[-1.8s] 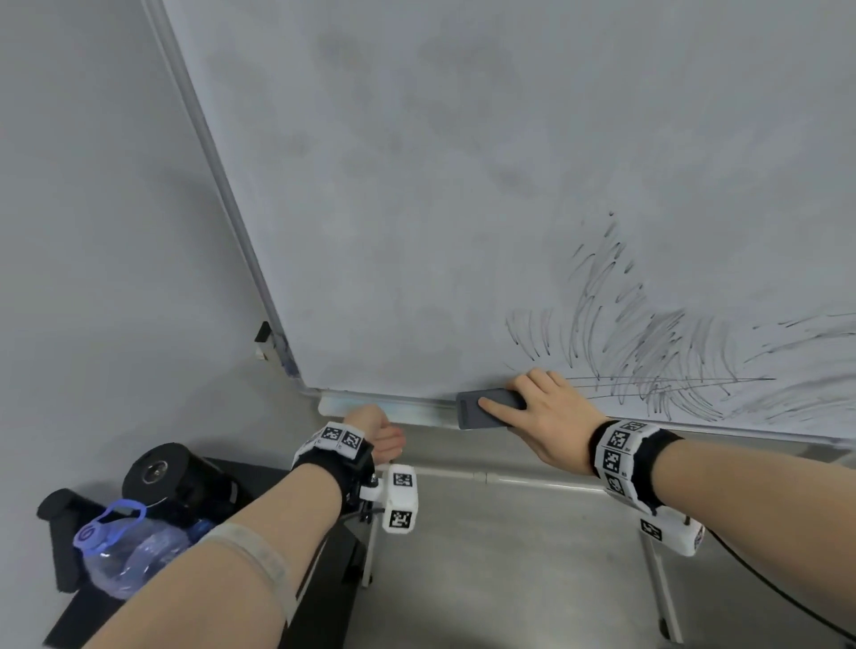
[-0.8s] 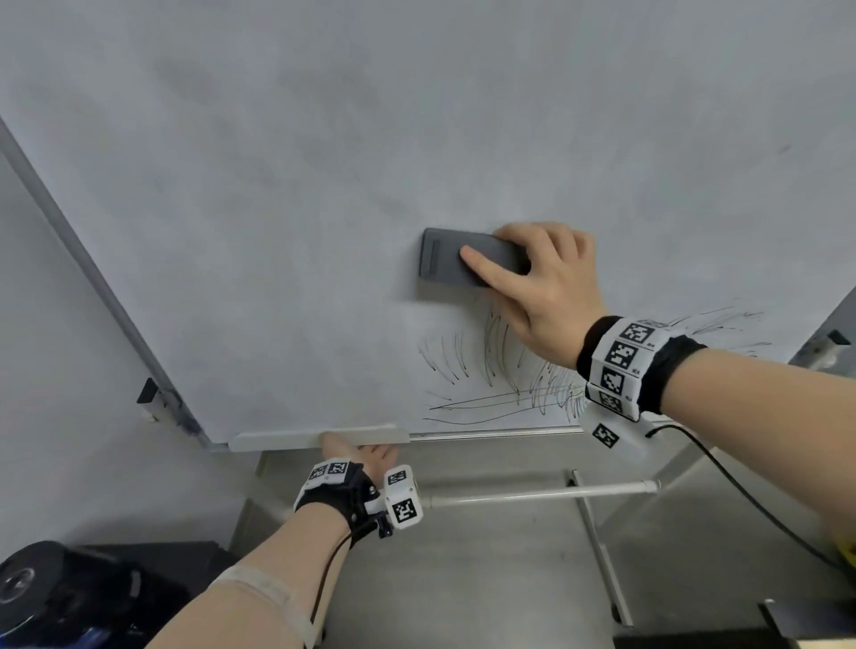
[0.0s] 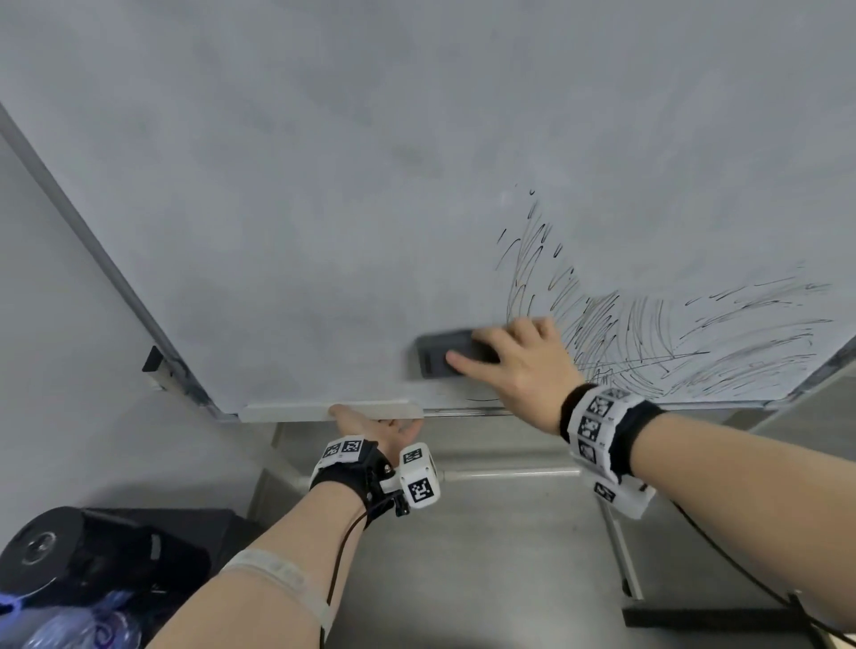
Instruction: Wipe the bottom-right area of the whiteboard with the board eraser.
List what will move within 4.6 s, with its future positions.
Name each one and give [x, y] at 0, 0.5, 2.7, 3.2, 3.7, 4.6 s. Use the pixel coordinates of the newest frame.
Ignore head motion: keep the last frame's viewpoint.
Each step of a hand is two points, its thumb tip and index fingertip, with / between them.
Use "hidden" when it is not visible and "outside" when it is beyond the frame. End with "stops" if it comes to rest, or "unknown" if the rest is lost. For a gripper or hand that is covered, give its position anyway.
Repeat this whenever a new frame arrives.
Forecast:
dark gray board eraser: [456, 353] [457, 417] [481, 335] [478, 391] [483, 393] [460, 395]
left hand: [347, 397]/[386, 398] [350, 397]/[386, 398] [336, 396]/[376, 404] [369, 389]/[401, 391] [432, 418]/[454, 408] [461, 404]/[453, 421]
right hand: [508, 367]/[456, 349] [499, 429]/[455, 417] [528, 352]/[484, 331] [473, 416]/[500, 398] [481, 418]/[503, 401] [457, 429]/[483, 404]

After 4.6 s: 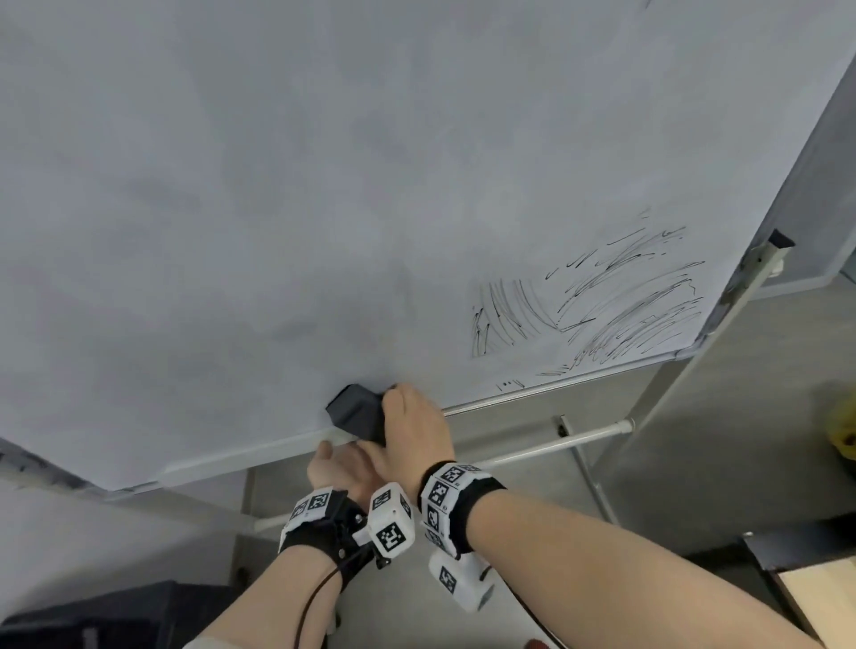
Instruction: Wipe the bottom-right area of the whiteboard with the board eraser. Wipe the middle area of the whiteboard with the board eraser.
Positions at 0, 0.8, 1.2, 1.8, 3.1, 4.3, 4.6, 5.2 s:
dark gray board eraser: [361, 413] [478, 385] [598, 346] [529, 347] [655, 330] [706, 276] [552, 315] [504, 320]
left hand: [366, 422]/[368, 439] [338, 428]/[377, 423] [345, 429]/[369, 424] [376, 405]/[391, 396] [463, 412]/[468, 389] [462, 409]/[463, 390] [464, 409]/[467, 389] [440, 413]/[432, 397]
right hand: [364, 450]/[388, 417] [461, 411]/[499, 394] [573, 366]/[605, 360] [512, 365]/[544, 354] [629, 350]/[659, 339] [675, 287]/[719, 285] [550, 339]/[584, 285] [542, 331]/[511, 305]

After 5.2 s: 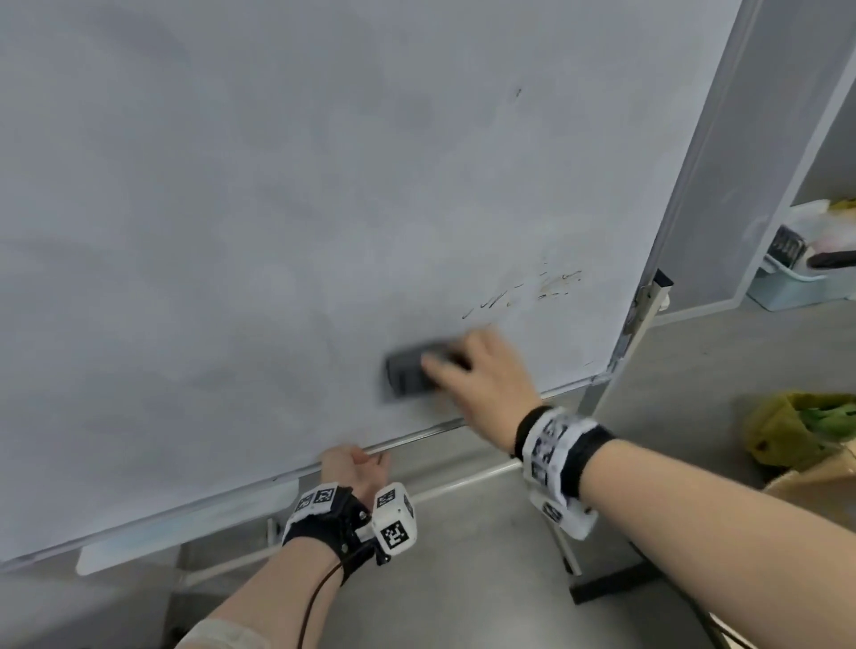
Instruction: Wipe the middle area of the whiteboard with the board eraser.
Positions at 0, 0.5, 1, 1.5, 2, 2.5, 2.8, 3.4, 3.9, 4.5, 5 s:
dark gray board eraser: [424, 369] [411, 314] [492, 176] [492, 350] [527, 325] [599, 221] [533, 322] [619, 352] [569, 363] [448, 291] [417, 233]
left hand: [367, 466]/[359, 448] [361, 468]/[364, 442] [362, 456]/[359, 433] [371, 455]/[362, 435] [367, 455]/[377, 436] [367, 453]/[362, 441] [370, 465]/[365, 447] [370, 463]/[364, 447] [365, 458]/[365, 443] [353, 453]/[353, 445] [386, 354]/[390, 370]
right hand: [463, 378]/[429, 355] [449, 332]/[417, 298] [501, 204]/[516, 150] [524, 369]/[502, 332] [549, 349]/[547, 307] [596, 253]/[624, 213] [551, 353]/[547, 305] [592, 367]/[629, 364] [548, 383]/[579, 371] [452, 325]/[462, 270] [448, 261]/[416, 185]

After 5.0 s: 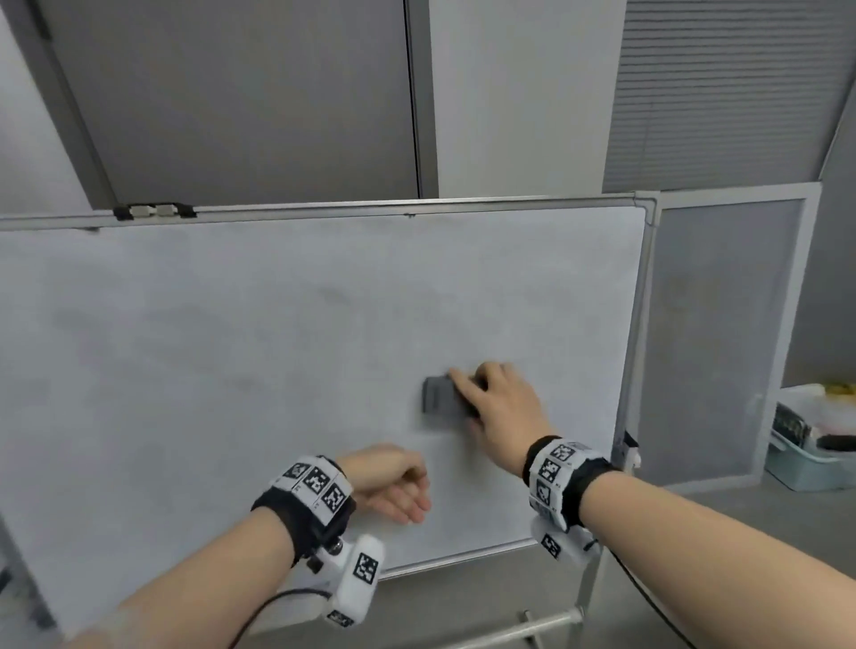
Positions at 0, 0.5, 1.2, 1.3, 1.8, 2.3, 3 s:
dark gray board eraser: [452, 396] [431, 280] [260, 323] [261, 466] [254, 523] [233, 532] [253, 603]
left hand: [426, 476]/[427, 489] [186, 204]/[175, 192] [219, 258]/[193, 219] [218, 258]/[192, 221] [203, 248]/[195, 209] [193, 255]/[186, 229] [198, 262]/[145, 264]
right hand: [471, 416]/[454, 368] [441, 306]/[441, 247] [285, 350]/[261, 302] [294, 461]/[248, 446] [285, 521]/[246, 517] [271, 540]/[225, 522] [290, 648]/[277, 609]

